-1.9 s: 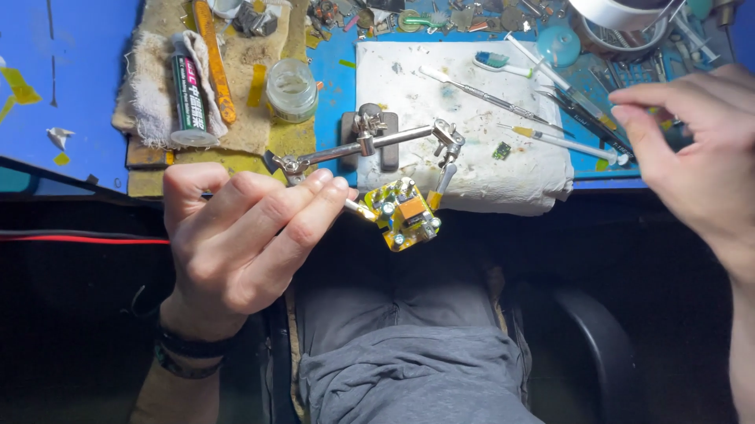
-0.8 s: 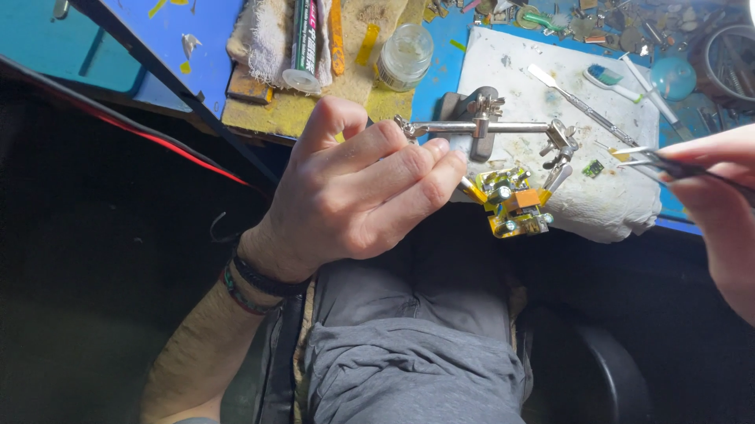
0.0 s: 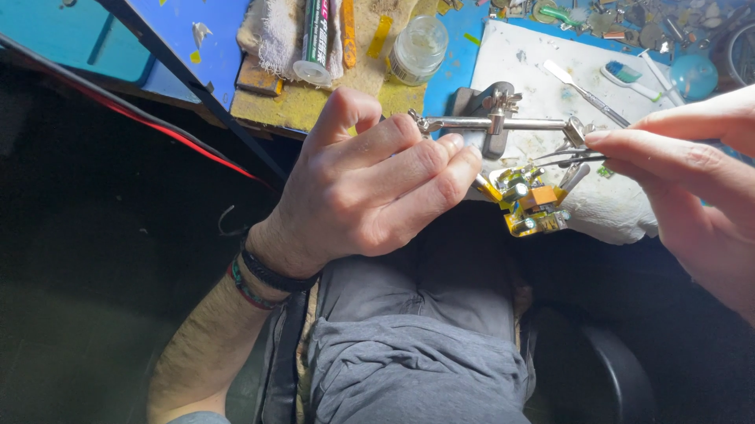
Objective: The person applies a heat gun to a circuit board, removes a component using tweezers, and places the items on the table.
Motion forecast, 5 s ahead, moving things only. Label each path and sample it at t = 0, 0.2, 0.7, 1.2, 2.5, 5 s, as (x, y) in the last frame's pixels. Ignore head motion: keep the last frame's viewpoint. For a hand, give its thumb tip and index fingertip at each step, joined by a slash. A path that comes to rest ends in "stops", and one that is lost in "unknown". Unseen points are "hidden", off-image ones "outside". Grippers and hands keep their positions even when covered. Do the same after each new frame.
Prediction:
yellow circuit board: (527, 201) (527, 201) (527, 201) (527, 201) (527, 201) (677, 208)
black curved tweezers: (590, 154) (591, 156) (586, 159) (591, 155) (574, 185) (723, 223)
right hand: (615, 152)/(600, 140) (619, 154)/(601, 141) (605, 157)/(594, 144) (617, 153)/(601, 138) (629, 199)/(596, 174) (717, 212)/(722, 206)

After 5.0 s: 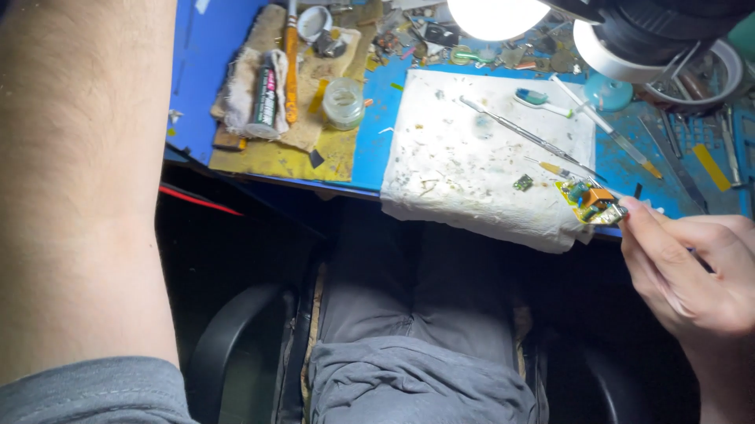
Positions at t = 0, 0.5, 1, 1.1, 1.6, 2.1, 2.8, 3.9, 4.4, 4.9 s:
yellow circuit board: (591, 203) (502, 142) (422, 117) (422, 117) (422, 117) (422, 117) (422, 117) (431, 117) (424, 128) (424, 128)
black curved tweezers: (625, 212) (544, 143) (460, 109) (474, 110) (578, 142) (496, 74) (487, 85) (489, 139) (480, 169) (477, 164)
right hand: (630, 202)/(627, 196) (557, 128)/(539, 128) (466, 94)/(468, 112) (487, 101)/(485, 106) (562, 139)/(560, 123) (483, 69)/(471, 72) (473, 74)/(470, 81) (516, 143)/(494, 128) (516, 192)/(486, 164) (512, 172)/(483, 154)

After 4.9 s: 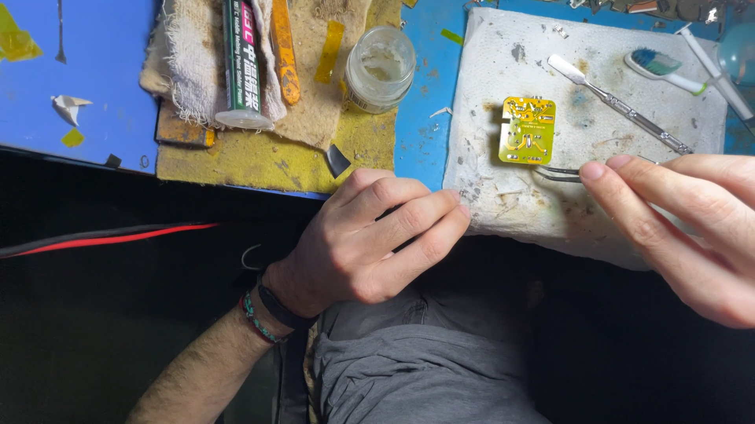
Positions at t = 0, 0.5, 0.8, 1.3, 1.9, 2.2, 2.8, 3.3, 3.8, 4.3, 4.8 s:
yellow circuit board: (527, 131) (518, 117) (518, 116) (481, 80) stops
black curved tweezers: (578, 175) (575, 128) (590, 134) (563, 105) outside outside (720, 222) (750, 220) (714, 230) (686, 230) (697, 217)
small green USB port board: (632, 195) (632, 195) (632, 195) (632, 195) (632, 195) (632, 195) (632, 195) (632, 195) (632, 195) (629, 192) (618, 187)
left hand: (449, 218)/(462, 212) (448, 220)/(462, 213) (443, 221)/(457, 215) (445, 226)/(460, 218) (450, 222)/(467, 210) (482, 212)/(506, 208) (566, 186)/(579, 180) (564, 186)/(573, 182) (621, 183)/(603, 191) (625, 199)/(610, 192) (605, 178)/(608, 172)
right hand: (638, 196)/(590, 163) (629, 157)/(589, 113) (651, 129)/(610, 112) (565, 93)/(547, 89) (746, 175)/outside (721, 189)/(722, 171) (620, 208)/(651, 177) (658, 209)/(697, 130) (639, 200)/(640, 184) (615, 193)/(614, 174) (607, 194)/(623, 158)

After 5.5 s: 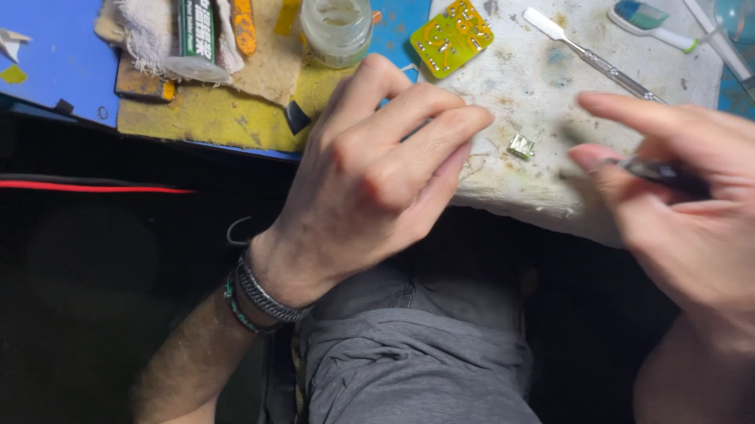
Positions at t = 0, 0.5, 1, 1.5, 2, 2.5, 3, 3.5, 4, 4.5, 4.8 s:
black curved tweezers: (661, 174) (618, 192) (614, 211) (610, 215) (608, 202) (591, 212) (571, 231) (592, 220) (592, 211) stops
small green USB port board: (521, 146) (524, 146) (519, 148) (518, 155) (509, 144) (516, 156) stops
left hand: (475, 119)/(486, 120) (523, 148)/(499, 143) (516, 155)/(502, 144) (512, 150)/(505, 154) (516, 152)/(508, 153) (515, 157)/(498, 150) (513, 150)/(503, 151) (503, 150)/(497, 153) (503, 161)/(502, 148) (514, 158)/(501, 145) (513, 160)/(498, 148)
right hand: (570, 144)/(581, 100) (546, 162)/(553, 142) (547, 175)/(553, 151) (548, 183)/(553, 162) (542, 178)/(552, 145) (539, 169)/(545, 149) (554, 157)/(538, 155) (542, 173)/(562, 151) (537, 175)/(553, 145) (535, 171)/(547, 146) (536, 170)/(546, 149)

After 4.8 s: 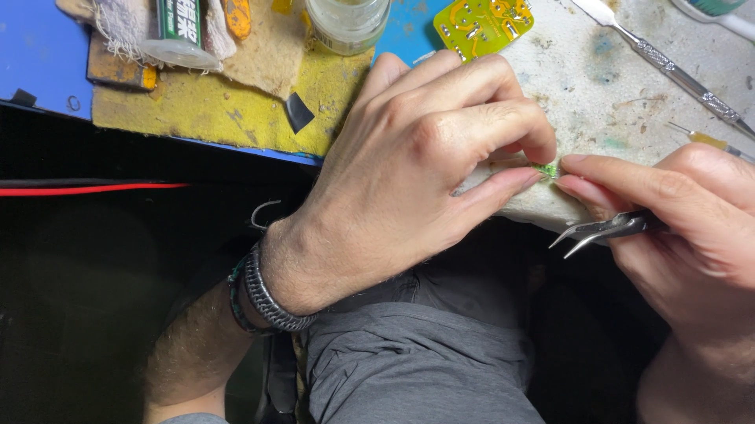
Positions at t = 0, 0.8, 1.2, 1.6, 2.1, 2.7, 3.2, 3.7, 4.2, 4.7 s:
yellow circuit board: (483, 21) (483, 21) (483, 21) (483, 21) (483, 21) (483, 21) (483, 21) (483, 21) (483, 21) (495, 10)
black curved tweezers: (622, 225) (618, 225) (616, 224) (612, 228) (616, 222) (611, 216) stops
small green USB port board: (546, 171) (540, 166) (540, 165) (540, 167) (545, 155) (542, 144) (476, 113) (474, 108) (462, 96) (462, 96)
left hand: (543, 175)/(529, 165) (535, 182)/(525, 150) (534, 178)/(521, 156) (528, 166)/(526, 159) (532, 155)/(522, 150) (543, 158)/(532, 145) (481, 120)/(483, 109) (484, 124)/(476, 112) (468, 79)/(466, 85) (527, 19)/outside
right hand: (561, 179)/(575, 157) (558, 180)/(570, 154) (558, 173)/(568, 152) (553, 177)/(564, 153) (557, 173)/(570, 148) (564, 154)/(571, 148) (571, 150)/(569, 157) (575, 156)/(571, 165) stops

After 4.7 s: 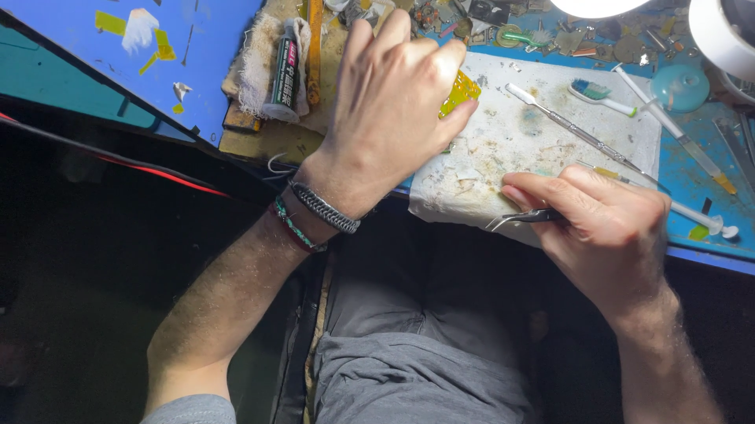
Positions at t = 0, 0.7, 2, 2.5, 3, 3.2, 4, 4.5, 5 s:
yellow circuit board: (458, 94) hidden hidden outside outside hidden hidden hidden hidden
black curved tweezers: (537, 217) (537, 213) (563, 198) (549, 203) (592, 187) (607, 172) (557, 157) stops
blue and beige circuit board: hidden hidden (35, 22) (61, 12) outside (103, 261) (477, 182) (509, 174) (511, 180)
right hand: (514, 181)/(510, 183) (509, 179)/(508, 181) (525, 176)/(533, 160) (518, 174)/(517, 169) (550, 162)/(554, 163) (574, 152)/(592, 180) (501, 186)/(508, 163) (516, 182)/(521, 163) (530, 192)/(548, 157)

